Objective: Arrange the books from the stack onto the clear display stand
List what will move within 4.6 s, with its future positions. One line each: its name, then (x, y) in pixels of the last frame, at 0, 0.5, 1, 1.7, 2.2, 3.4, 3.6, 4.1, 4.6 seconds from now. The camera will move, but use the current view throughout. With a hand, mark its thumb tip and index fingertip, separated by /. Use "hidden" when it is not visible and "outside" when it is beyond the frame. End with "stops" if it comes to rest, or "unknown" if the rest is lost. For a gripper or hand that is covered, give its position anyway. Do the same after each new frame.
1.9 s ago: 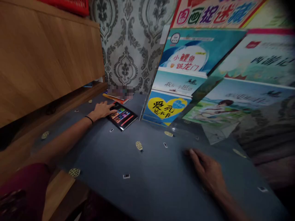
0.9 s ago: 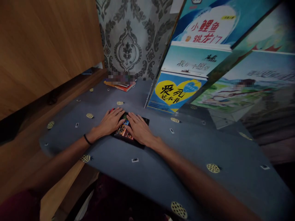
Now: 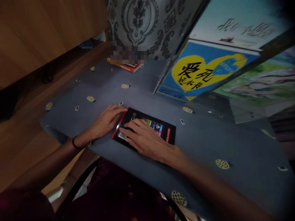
left hand: (119, 113)/(128, 111) (122, 115)/(130, 113) (123, 126)/(130, 112) (113, 131)/(124, 126) (110, 128)/(123, 126) (120, 114)/(131, 110) (122, 114)/(132, 111) (126, 117)/(136, 110) (127, 116)/(140, 111)
right hand: (123, 138)/(118, 132) (117, 140)/(112, 136) (118, 140)/(113, 134) (119, 139)/(113, 134) (119, 138)/(113, 134) (121, 136)/(116, 127) (127, 129)/(129, 114) (127, 130)/(132, 113) (138, 133)/(141, 118)

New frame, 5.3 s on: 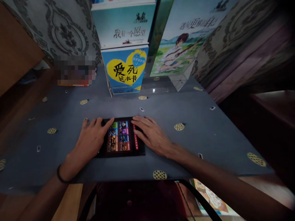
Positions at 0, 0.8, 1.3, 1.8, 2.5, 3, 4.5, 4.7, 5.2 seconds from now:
red and black folk culture book: (116, 136) (116, 136) (115, 136) (122, 117) (127, 138) stops
left hand: (99, 129)/(113, 118) (140, 145)/(137, 129) (120, 153)/(130, 141) unknown
right hand: (135, 130)/(129, 123) (146, 122)/(136, 116) (145, 125)/(133, 121) (140, 124)/(137, 122) (138, 114)/(136, 113) (106, 135)/(107, 117) (141, 113)/(133, 107) (140, 114)/(132, 109) (139, 117)/(132, 111)

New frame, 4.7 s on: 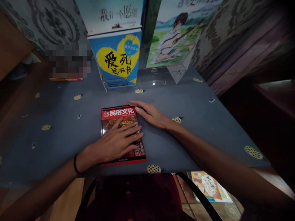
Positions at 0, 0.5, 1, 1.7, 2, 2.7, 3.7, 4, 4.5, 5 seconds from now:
red and black folk culture book: (122, 133) (122, 133) (122, 133) (121, 134) (121, 134) (121, 137) (140, 99) (150, 88) outside outside
left hand: (138, 144)/(144, 133) (141, 166)/(148, 155) (134, 163)/(147, 161) (115, 140)/(120, 128) (112, 134)/(109, 120) (108, 126)/(109, 118) (122, 101)/(123, 92) (127, 91)/(126, 95) outside outside
right hand: (135, 109)/(127, 103) (134, 111)/(128, 106) (134, 116)/(127, 107) (133, 144)/(127, 125) (129, 160)/(125, 130) (133, 160)/(128, 129) (164, 102)/(156, 99) (177, 89)/(166, 90) outside outside

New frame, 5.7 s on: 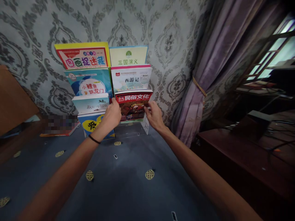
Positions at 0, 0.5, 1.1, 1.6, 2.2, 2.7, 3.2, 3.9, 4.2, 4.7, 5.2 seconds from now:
red and black folk culture book: (132, 106) (133, 108) (133, 108) (132, 107) (133, 107) (134, 108) (144, 106) stops
left hand: (117, 108)/(118, 102) (119, 111)/(119, 106) (118, 111)/(120, 105) (118, 111)/(119, 104) (118, 112)/(121, 105) (119, 114)/(119, 105) (88, 144)/(92, 139) (67, 131)/(67, 126) (66, 131)/(68, 128) (66, 130)/(68, 129) (59, 139)/(61, 129)

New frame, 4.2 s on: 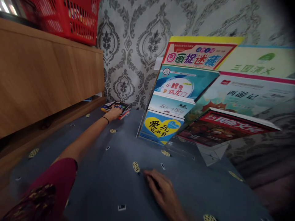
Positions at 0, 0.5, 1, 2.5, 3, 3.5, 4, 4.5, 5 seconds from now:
black book with orange trim: (118, 108) (118, 107) (115, 110) (119, 164) stops
left hand: (119, 114)/(121, 112) (120, 114)/(121, 113) (115, 119)/(118, 111) (123, 155)/(124, 147) (110, 156)/(111, 150) (103, 160)/(103, 157) (103, 162)/(104, 154) (100, 161)/(101, 158) (100, 160)/(101, 157)
right hand: (148, 176)/(141, 173) (148, 175)/(141, 173) (147, 175)/(140, 174) (141, 178)/(132, 173) (117, 167)/(111, 161) (103, 153)/(93, 148) (111, 147)/(110, 139) (105, 156)/(92, 149) (104, 156)/(92, 149)

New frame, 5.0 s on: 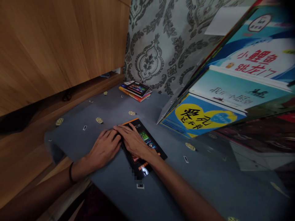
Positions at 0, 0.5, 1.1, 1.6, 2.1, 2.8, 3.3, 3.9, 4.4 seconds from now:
left hand: (120, 141)/(121, 138) (120, 141)/(121, 136) (120, 141)/(121, 134) (120, 141)/(121, 134) (120, 141)/(121, 134) (120, 151)/(119, 152) (123, 136)/(127, 131) (123, 137)/(128, 130) (144, 141)/(147, 136)
right hand: (124, 138)/(112, 128) (123, 137)/(113, 128) (123, 136)/(116, 126) (124, 133)/(124, 123) (127, 131)/(128, 122) (129, 130)/(123, 127) (129, 137)/(124, 127) (139, 142)/(139, 132) (158, 146)/(155, 137)

